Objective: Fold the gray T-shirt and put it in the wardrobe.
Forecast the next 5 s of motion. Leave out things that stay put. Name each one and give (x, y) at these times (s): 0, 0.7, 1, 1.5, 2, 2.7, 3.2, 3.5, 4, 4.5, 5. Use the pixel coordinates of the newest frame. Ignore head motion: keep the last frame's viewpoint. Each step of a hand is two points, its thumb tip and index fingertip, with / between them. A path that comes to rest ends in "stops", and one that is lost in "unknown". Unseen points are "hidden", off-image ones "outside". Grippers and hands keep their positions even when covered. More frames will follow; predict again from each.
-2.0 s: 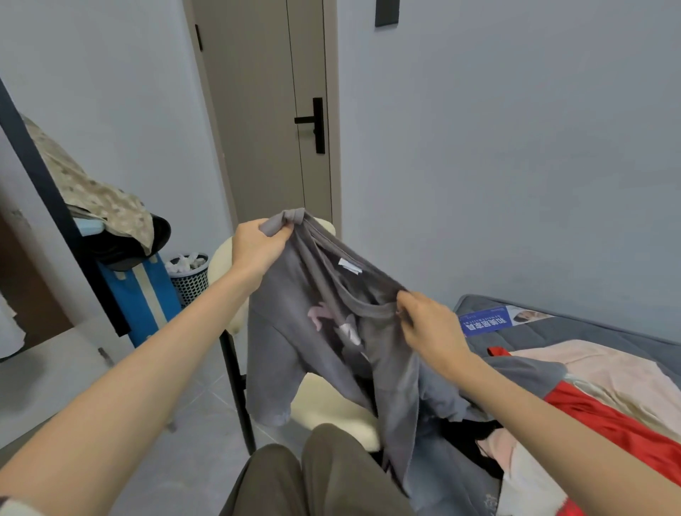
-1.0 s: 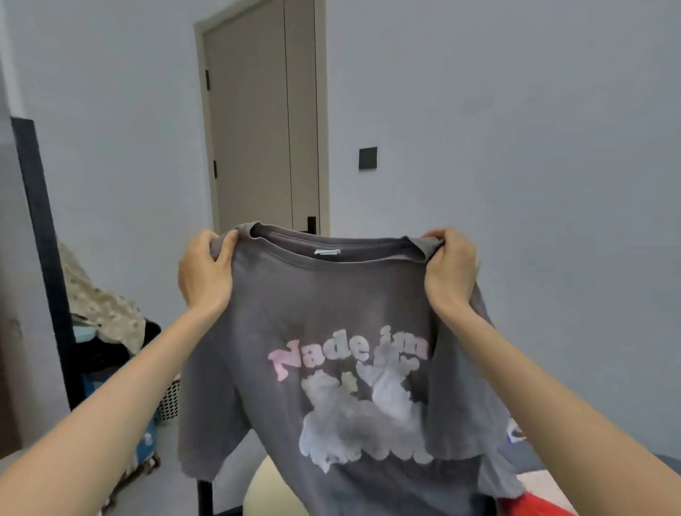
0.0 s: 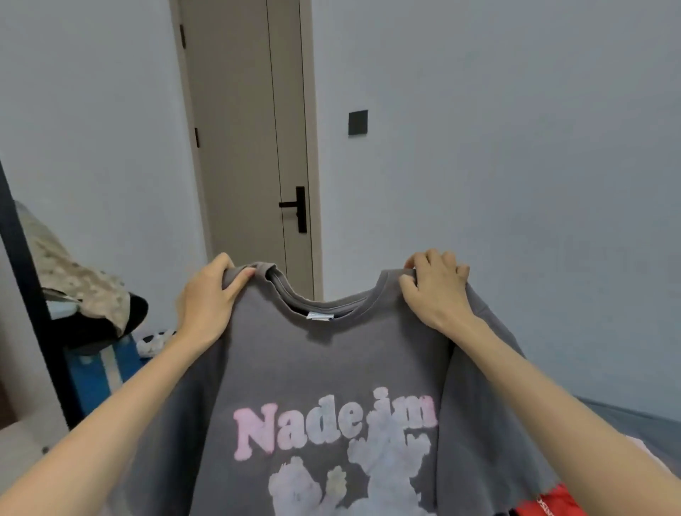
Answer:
gray printed T-shirt: (335, 452) (345, 478) (343, 508) outside outside outside outside (358, 513) (363, 510) (356, 514) outside
left hand: (248, 264)/(224, 285) (292, 363)/(284, 370) (308, 401)/(301, 387) (350, 447)/(338, 428) (384, 474)/(378, 451) (415, 492)/(413, 487) (390, 478)/(396, 472) (452, 462)/(454, 456) (489, 463)/(476, 449) (408, 474)/(412, 482) (378, 489)/(371, 477)
right hand: (409, 272)/(409, 269) (394, 366)/(386, 365) (385, 397)/(381, 393) (389, 436)/(388, 424) (437, 463)/(459, 482) (453, 445)/(448, 443) (424, 431)/(427, 437) (450, 402)/(458, 399) (477, 390)/(485, 393) (417, 389)/(418, 386) (409, 472)/(401, 448)

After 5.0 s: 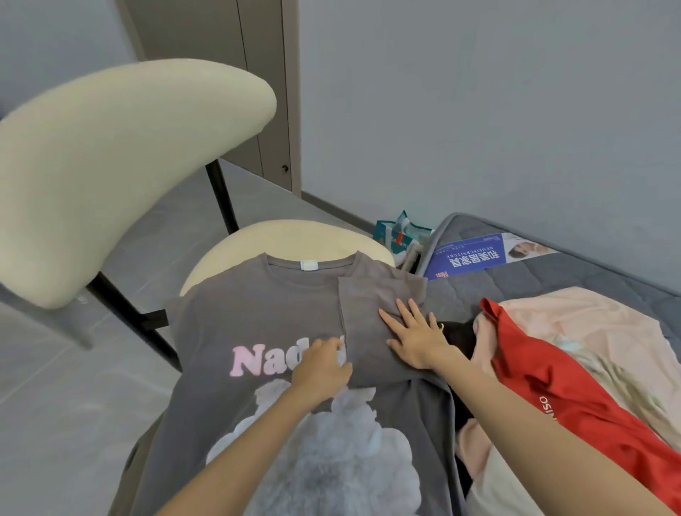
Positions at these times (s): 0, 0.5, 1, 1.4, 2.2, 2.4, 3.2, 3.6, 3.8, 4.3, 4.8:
gray printed T-shirt: (311, 399) (300, 406) (304, 397) (297, 394) (304, 390) (285, 390) (312, 405) (315, 395) (310, 385) stops
left hand: (346, 359)/(340, 340) (199, 346)/(204, 334) (190, 351)/(185, 350) (210, 307)/(225, 311) (199, 321)/(191, 337) (160, 321)/(152, 335) (255, 336)/(256, 336) (241, 333)/(231, 316) (232, 336)/(231, 323) (200, 341)/(198, 340) (267, 324)/(256, 290)
right hand: (386, 336)/(381, 307) (281, 313)/(275, 300) (209, 323)/(207, 311) (270, 302)/(267, 302) (265, 278)/(264, 278) (222, 257)/(213, 256) (323, 289)/(313, 297) (253, 291)/(274, 300) (240, 278)/(249, 283) (268, 297)/(272, 300) (293, 299)/(290, 282)

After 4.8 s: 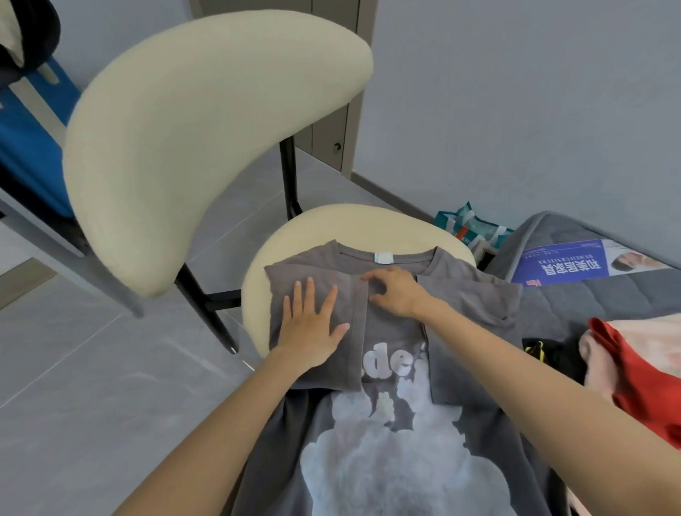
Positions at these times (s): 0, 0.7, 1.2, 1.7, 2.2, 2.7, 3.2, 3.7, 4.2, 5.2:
gray printed T-shirt: (392, 399) (390, 393) (387, 344) (391, 342) (379, 416) (381, 400) (387, 390) (380, 392) (377, 390) (378, 284)
left hand: (344, 322)/(331, 283) (330, 283)/(316, 240) (323, 205)/(320, 204) (308, 231)/(331, 221) (283, 371)/(322, 379) (384, 317)/(389, 278) (376, 286)/(351, 267) (346, 300)/(343, 275) (338, 286)/(331, 262) (300, 227)/(313, 209)
right hand: (371, 296)/(365, 277) (439, 290)/(449, 250) (463, 218)/(461, 215) (486, 233)/(490, 228) (485, 399)/(471, 378) (485, 304)/(502, 292) (514, 302)/(518, 317) (419, 319)/(417, 290) (446, 302)/(449, 279) (476, 262)/(466, 245)

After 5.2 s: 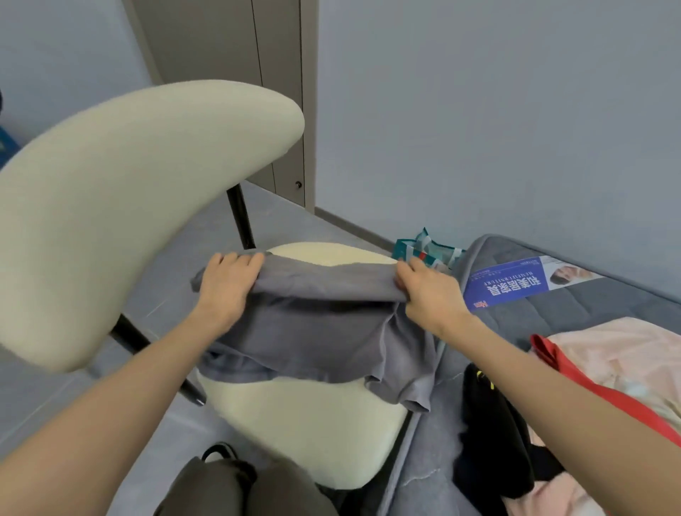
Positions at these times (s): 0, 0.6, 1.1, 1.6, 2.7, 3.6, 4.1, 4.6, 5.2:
gray printed T-shirt: (325, 325) (327, 335) (328, 333) (341, 345) (332, 349) (340, 349) (338, 350) (346, 348) (343, 347)
left hand: (243, 275)/(256, 256) (289, 337)/(295, 315) (323, 336)/(316, 316) (327, 358)/(322, 333) (247, 272)/(245, 264) (337, 291)/(340, 285) (326, 285)/(330, 289) (300, 286)/(301, 275) (342, 332)/(338, 304)
right hand: (414, 294)/(404, 278) (424, 339)/(436, 328) (407, 314)/(428, 317) (412, 340)/(406, 311) (331, 317)/(335, 289) (433, 312)/(442, 307) (444, 310)/(442, 313) (469, 316)/(470, 313) (409, 341)/(420, 315)

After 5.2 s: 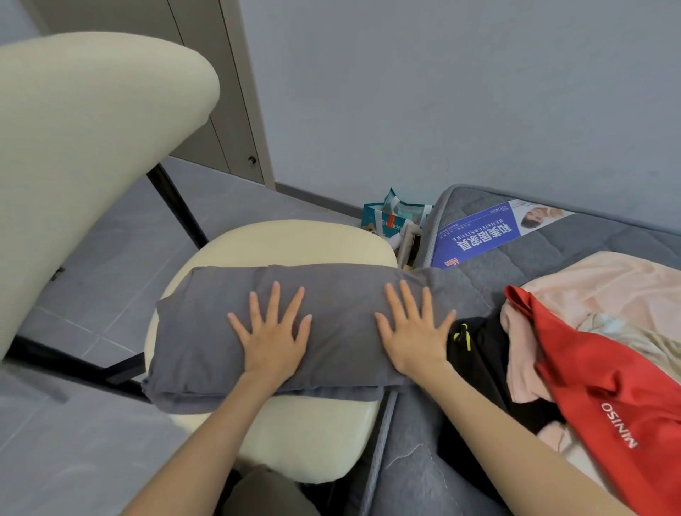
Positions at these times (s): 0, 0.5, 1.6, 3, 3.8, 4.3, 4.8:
gray printed T-shirt: (309, 332) (303, 334) (262, 332) (297, 370) (311, 325) (308, 359) (311, 358)
left hand: (305, 317)/(297, 287) (264, 361)/(254, 320) (265, 385)/(269, 372) (118, 301)/(77, 226) (244, 299)/(226, 261) (228, 370)/(254, 345) (298, 353)/(280, 315)
right hand: (379, 314)/(388, 284) (342, 390)/(336, 355) (300, 354)/(322, 342) (401, 274)/(439, 160) (379, 285)/(384, 254) (395, 354)/(365, 363) (330, 348)/(335, 309)

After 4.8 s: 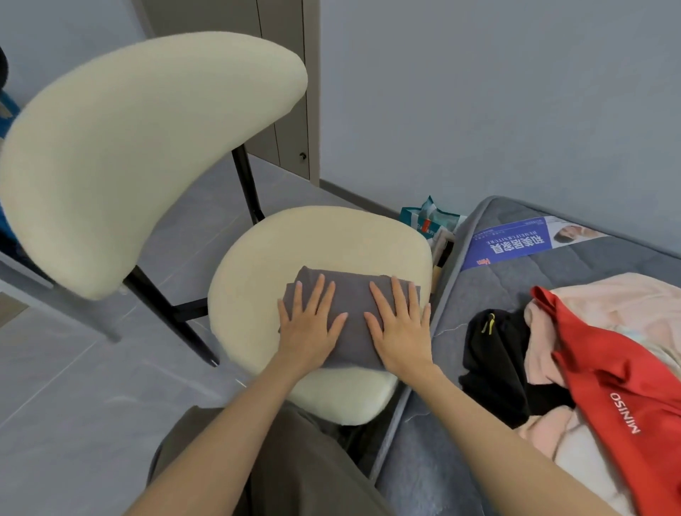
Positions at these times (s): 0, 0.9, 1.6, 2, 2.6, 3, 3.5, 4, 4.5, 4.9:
gray printed T-shirt: (351, 319) (345, 339) (201, 392) outside hidden hidden hidden hidden hidden hidden
left hand: (341, 313)/(329, 280) (321, 306)/(294, 296) (139, 360)/(143, 354) outside unknown
right hand: (369, 313)/(377, 281) (368, 314)/(400, 289) (221, 343)/(251, 308) outside unknown

